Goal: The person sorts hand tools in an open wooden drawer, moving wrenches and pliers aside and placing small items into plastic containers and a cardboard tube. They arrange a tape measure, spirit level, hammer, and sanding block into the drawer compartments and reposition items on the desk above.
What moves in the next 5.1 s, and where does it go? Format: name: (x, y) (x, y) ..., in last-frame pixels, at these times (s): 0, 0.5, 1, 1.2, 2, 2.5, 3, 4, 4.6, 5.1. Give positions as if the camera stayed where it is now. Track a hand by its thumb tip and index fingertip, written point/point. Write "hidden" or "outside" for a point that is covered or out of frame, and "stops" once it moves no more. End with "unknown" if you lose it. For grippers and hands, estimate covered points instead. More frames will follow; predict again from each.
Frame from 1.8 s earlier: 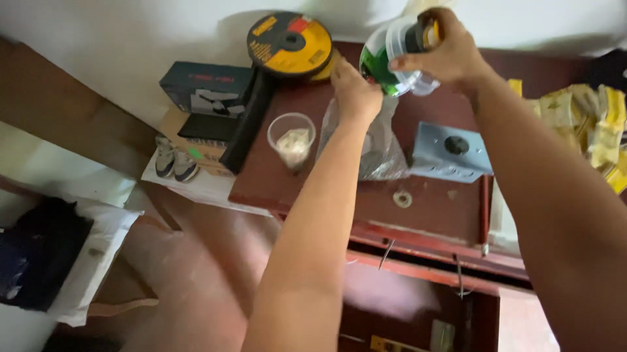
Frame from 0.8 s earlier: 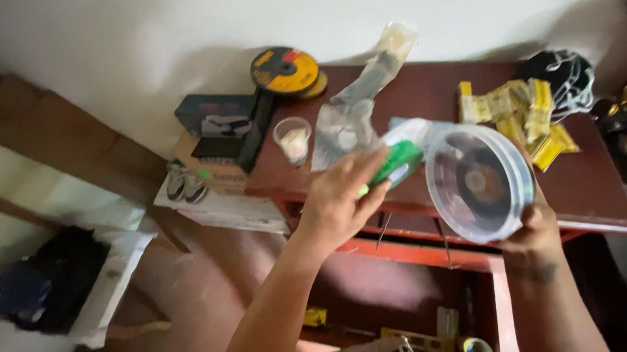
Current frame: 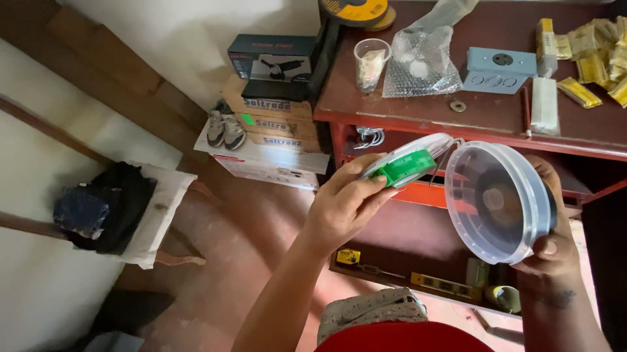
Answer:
round clear plastic case with green tape: (460, 188) (443, 187) (425, 181) (410, 177) (369, 197) (372, 203) (374, 202) (382, 229) (364, 287) (378, 275)
black tape roll: (509, 198) (489, 198) (484, 192) (428, 189) (382, 209) (438, 197) (415, 232) (420, 221) (398, 285) (408, 278)
small yellow tape roll: hidden hidden (495, 193) (447, 191) (394, 208) (454, 204) (422, 231) (431, 219) (401, 281) (414, 265)
left hand: (394, 191)/(380, 181) (390, 200)/(367, 184) (387, 190)/(387, 166) (386, 207)/(397, 173) (340, 206)/(376, 180) (349, 210)/(347, 187) (363, 212)/(353, 189) (380, 249)/(370, 218) (353, 295)/(351, 279) (373, 285)/(361, 264)
right hand: (540, 243)/(518, 162) (512, 237)/(500, 161) (461, 222)/(477, 162) (400, 213)/(443, 154) (369, 237)/(378, 185) (409, 211)/(434, 178) (398, 249)/(397, 231) (402, 233)/(413, 206) (389, 287)/(384, 275) (392, 280)/(398, 265)

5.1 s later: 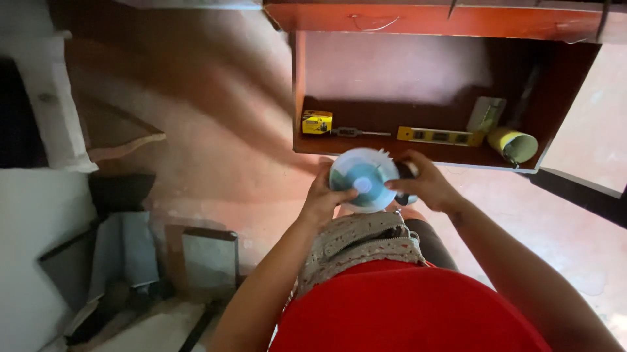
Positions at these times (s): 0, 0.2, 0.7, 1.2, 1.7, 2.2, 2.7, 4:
round clear plastic case with green tape: (363, 181) (370, 165) (383, 172) (379, 162) (372, 157) (357, 131) (342, 83) (313, 65)
black tape roll: (404, 180) (413, 166) (434, 171) (393, 163) (377, 166) (361, 136) (348, 86) (316, 79)
small yellow tape roll: (412, 162) (419, 151) (409, 158) (398, 166) (378, 172) (364, 140) (351, 86) (305, 92)
left hand: (358, 195)/(341, 168) (359, 179)/(349, 165) (379, 182)/(365, 162) (371, 173)/(366, 159) (357, 168)/(355, 155) (345, 154)/(338, 145) (348, 121)/(332, 107) (313, 144)/(308, 134)
right hand: (382, 188)/(390, 161) (391, 166)/(399, 140) (433, 150)/(435, 149) (378, 178)/(408, 137) (368, 185)/(392, 145) (369, 140)/(377, 116) (350, 84)/(362, 64) (321, 81)/(326, 64)

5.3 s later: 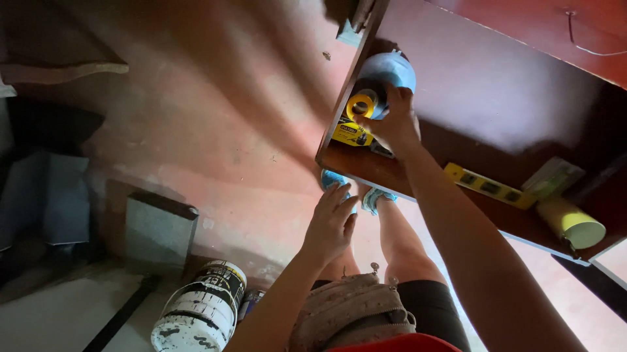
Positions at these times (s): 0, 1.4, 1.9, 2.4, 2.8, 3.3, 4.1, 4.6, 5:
black tape roll: (369, 100) (350, 203) (340, 209) (340, 210) (346, 203) (382, 123) (362, 101) stops
small yellow tape roll: (361, 107) (358, 215) (343, 221) (344, 222) (352, 214) (393, 130) (373, 91) (383, 73) (398, 113)
left hand: (355, 213)/(358, 196) (356, 216)/(343, 192) (336, 224)/(330, 198) (344, 225)/(331, 200) (351, 215)/(335, 191) (371, 183)/(352, 157) (343, 222)/(343, 214) (337, 228)/(338, 217) (340, 228)/(339, 218)
right hand: (358, 119)/(384, 87) (396, 103)/(417, 78) (407, 111)/(392, 101) (402, 94)/(417, 73) (400, 101)/(417, 84) (378, 135)/(389, 105) (374, 87)/(382, 82) (386, 78)/(387, 66) (400, 117)/(407, 107)

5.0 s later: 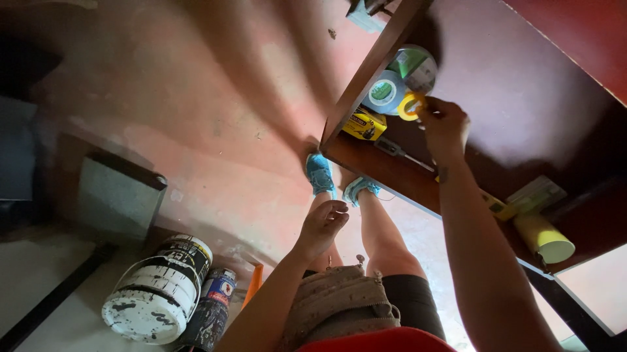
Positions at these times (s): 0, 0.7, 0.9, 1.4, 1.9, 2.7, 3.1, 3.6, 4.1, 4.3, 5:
small yellow tape roll: (412, 107) (351, 127) (356, 135) stops
large metal divider compass: hidden hidden hidden hidden outside outside outside outside outside outside (505, 115)
left hand: (347, 217)/(345, 207) (348, 221)/(346, 211) (346, 220)/(344, 210) (326, 207)/(325, 197) (269, 229)/(267, 212) (237, 273)/(235, 253) (233, 297)/(234, 287) (584, 266)/(563, 232) outside outside (426, 154)/(425, 152)
right hand: (421, 112)/(429, 103) (362, 135)/(367, 122) (361, 137)/(363, 130) (432, 142)/(437, 136) (511, 289)/(505, 278) outside/(566, 340) outside/(603, 335) outside outside outside (473, 185)/(473, 187)

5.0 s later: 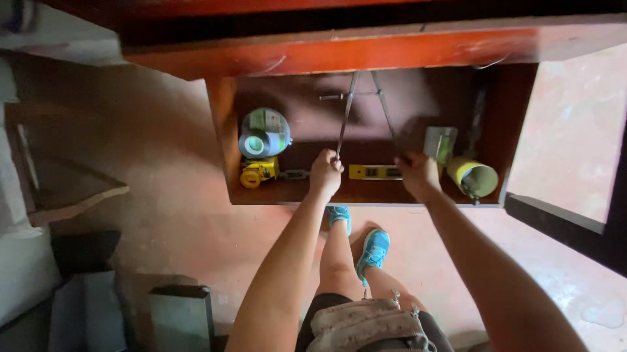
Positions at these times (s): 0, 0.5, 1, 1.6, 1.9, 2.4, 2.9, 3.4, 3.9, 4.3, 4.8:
large metal divider compass: (364, 100) (358, 105) (353, 101) (362, 123) stops
left hand: (338, 162)/(338, 161) (331, 164)/(328, 159) (317, 169)/(318, 157) (319, 181)/(318, 171) (340, 237)/(338, 231) (492, 320)/(493, 296) outside outside unknown
right hand: (395, 164)/(403, 165) (384, 165)/(389, 158) (381, 161)/(387, 152) (392, 175)/(398, 171) (421, 253)/(414, 241) outside outside outside outside outside outside

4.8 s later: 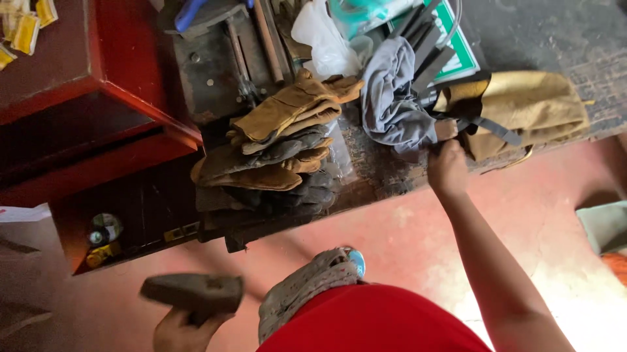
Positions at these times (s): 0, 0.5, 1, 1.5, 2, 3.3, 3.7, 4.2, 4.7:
long-handled dark cross-peen hammer: (196, 296) outside outside outside outside (98, 324) (83, 296) (91, 270) (93, 244)
short sledge hammer with rusty head: (444, 131) (451, 147) (250, 303) (181, 260) (217, 220) (214, 214) (188, 213) stops
left hand: (227, 317)/(210, 303) outside outside outside outside (140, 339)/(144, 333) (132, 271)/(138, 274) (137, 291)/(141, 287) (147, 265)/(142, 266)
right hand: (429, 148)/(444, 151) (441, 167)/(447, 160) (251, 312)/(265, 314) (181, 259)/(195, 274) (217, 226)/(225, 227) (225, 222)/(232, 220) (138, 265)/(134, 262) (129, 252)/(139, 230) (114, 218)/(105, 206)

